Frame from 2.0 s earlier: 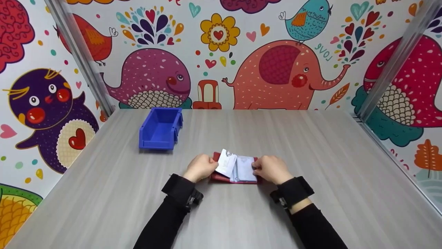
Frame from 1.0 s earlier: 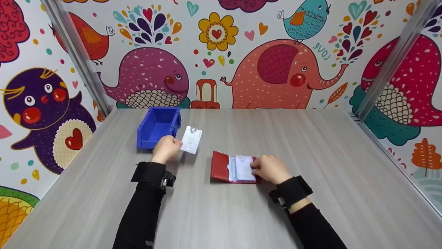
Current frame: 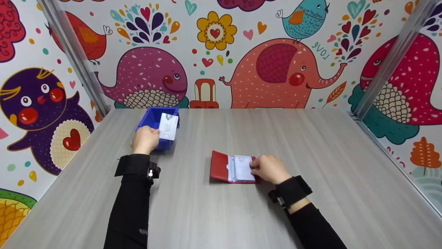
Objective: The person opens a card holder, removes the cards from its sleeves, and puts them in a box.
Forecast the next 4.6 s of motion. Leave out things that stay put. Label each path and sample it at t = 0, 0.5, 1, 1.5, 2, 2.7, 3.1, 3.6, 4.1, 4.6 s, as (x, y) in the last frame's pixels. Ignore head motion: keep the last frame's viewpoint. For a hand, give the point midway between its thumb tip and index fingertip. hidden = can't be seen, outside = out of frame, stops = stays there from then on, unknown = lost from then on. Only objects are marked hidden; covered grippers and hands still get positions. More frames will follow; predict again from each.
white printed card: (168, 127) (154, 123) (153, 124) (163, 133) stops
left hand: (155, 135) (143, 132) (143, 134) (149, 135) (150, 137) (157, 135) (168, 134) (185, 139) (198, 145) (207, 154)

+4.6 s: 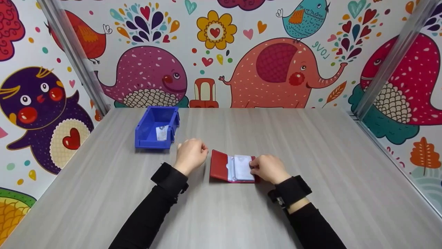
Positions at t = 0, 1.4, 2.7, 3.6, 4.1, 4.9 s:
left hand: (206, 154) (211, 172) stops

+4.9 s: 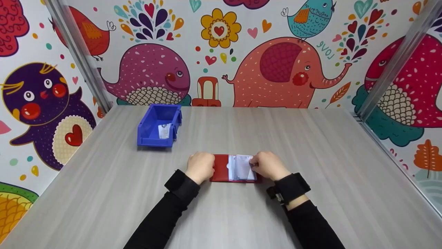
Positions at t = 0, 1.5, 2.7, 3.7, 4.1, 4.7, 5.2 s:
red card holder with clear sleeves: (234, 168) (234, 168) (244, 171) (244, 171) (243, 170) (240, 170) (236, 169)
left hand: (210, 172) (217, 167) (239, 173) (237, 172) (236, 173) (234, 171) (229, 170)

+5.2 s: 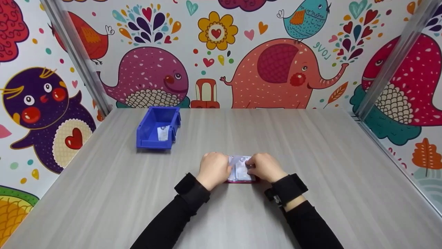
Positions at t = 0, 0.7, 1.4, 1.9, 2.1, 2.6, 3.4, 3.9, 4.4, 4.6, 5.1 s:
left hand: (227, 171) (216, 169) (213, 172) (213, 173) (213, 173) (212, 174) (212, 173) (219, 169) (229, 170) stops

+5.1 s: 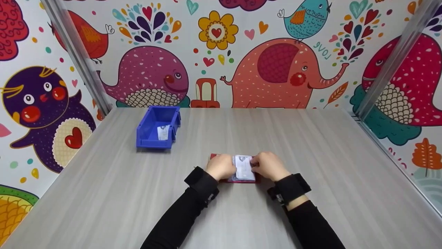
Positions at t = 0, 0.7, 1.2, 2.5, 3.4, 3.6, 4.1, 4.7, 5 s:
white printed card: (243, 167) (243, 167) (243, 167) (242, 166) (234, 165) (232, 164) (227, 162) (210, 148) (198, 140)
left hand: (231, 172) (234, 171) (234, 170) (232, 170) (221, 169) (218, 168) (213, 166) (199, 155) (185, 148)

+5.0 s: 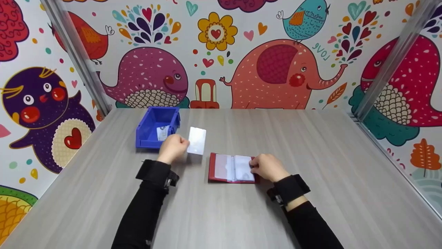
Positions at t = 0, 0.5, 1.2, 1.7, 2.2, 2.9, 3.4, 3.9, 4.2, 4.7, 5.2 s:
white printed card: (197, 140) (182, 132) (161, 124) (152, 125) (163, 129) stops
left hand: (185, 148) (171, 141) (151, 132) (144, 135) (151, 134) (153, 134) (157, 135) (168, 135) (181, 139) (200, 149) (214, 161)

